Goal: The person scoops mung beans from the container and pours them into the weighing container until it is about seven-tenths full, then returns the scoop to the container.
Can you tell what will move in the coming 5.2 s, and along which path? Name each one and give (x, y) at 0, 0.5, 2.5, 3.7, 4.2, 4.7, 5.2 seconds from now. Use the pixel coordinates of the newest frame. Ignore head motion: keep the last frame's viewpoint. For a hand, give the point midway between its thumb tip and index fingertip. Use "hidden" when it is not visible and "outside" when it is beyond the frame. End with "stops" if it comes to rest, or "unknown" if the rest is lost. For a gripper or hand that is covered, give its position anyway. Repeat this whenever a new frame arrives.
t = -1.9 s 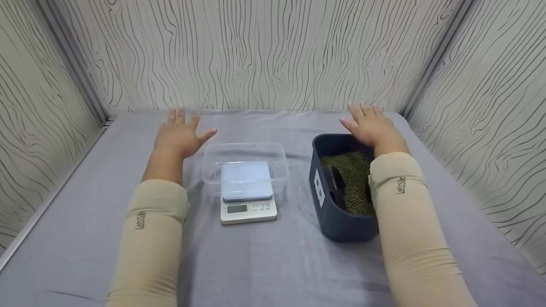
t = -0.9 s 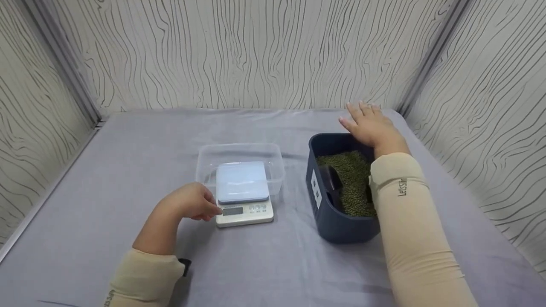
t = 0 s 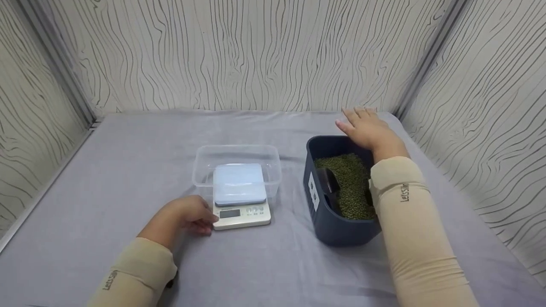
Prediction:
black plastic scoop: (330, 186) (330, 186) (327, 173) (337, 165) (340, 163) (340, 161) (336, 182)

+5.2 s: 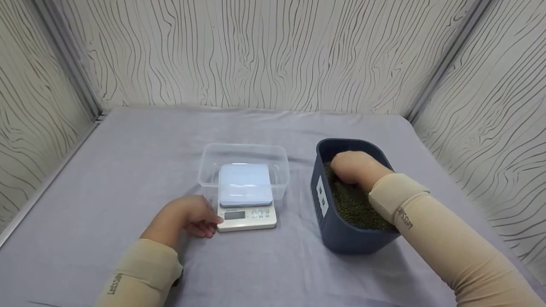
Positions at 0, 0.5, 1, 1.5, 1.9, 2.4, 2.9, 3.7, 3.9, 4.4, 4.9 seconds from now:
black plastic scoop: (346, 187) (348, 194) (350, 197) (353, 189) (355, 185) (357, 177) (359, 166) (362, 163) stops
right hand: (350, 182) (356, 196) (359, 195) (368, 183) (371, 178) (375, 170) (379, 162) stops

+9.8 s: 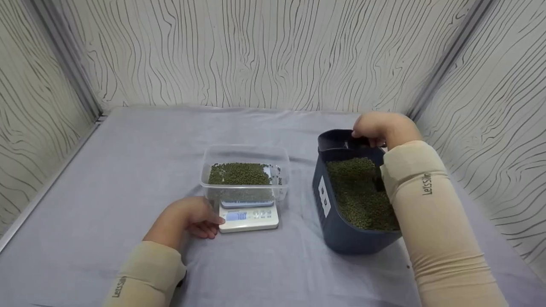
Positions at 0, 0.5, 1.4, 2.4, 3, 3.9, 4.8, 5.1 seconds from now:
black plastic scoop: (340, 141) (346, 150) (341, 171) hidden (350, 191) (351, 186) (354, 179) (355, 176)
right hand: (362, 146) (370, 150) (347, 165) unknown

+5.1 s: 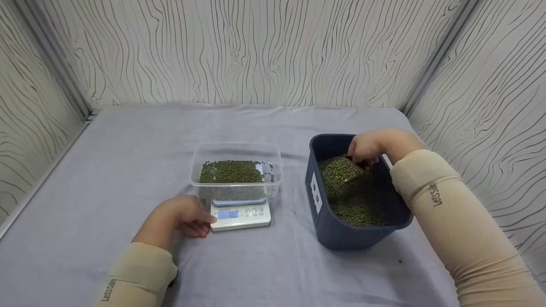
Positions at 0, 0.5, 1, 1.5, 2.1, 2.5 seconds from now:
black plastic scoop: (346, 172) (349, 166) (353, 161) (358, 157) (357, 154) (347, 151)
right hand: (367, 169) (371, 160) (376, 158) (379, 161) (378, 160) (369, 156)

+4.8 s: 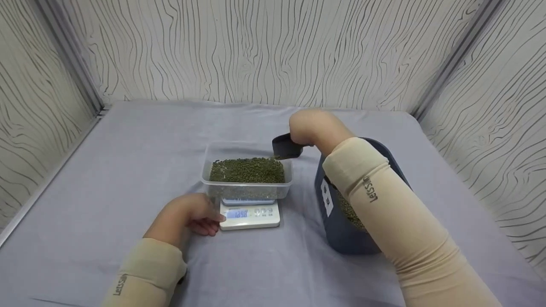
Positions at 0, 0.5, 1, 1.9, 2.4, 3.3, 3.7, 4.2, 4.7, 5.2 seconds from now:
black plastic scoop: (289, 146) (283, 141) (292, 144) (346, 144) (348, 155) (351, 172) (349, 176) (348, 181) (349, 188) (350, 186)
right hand: (307, 147) (299, 141) (314, 145) (372, 143) unknown

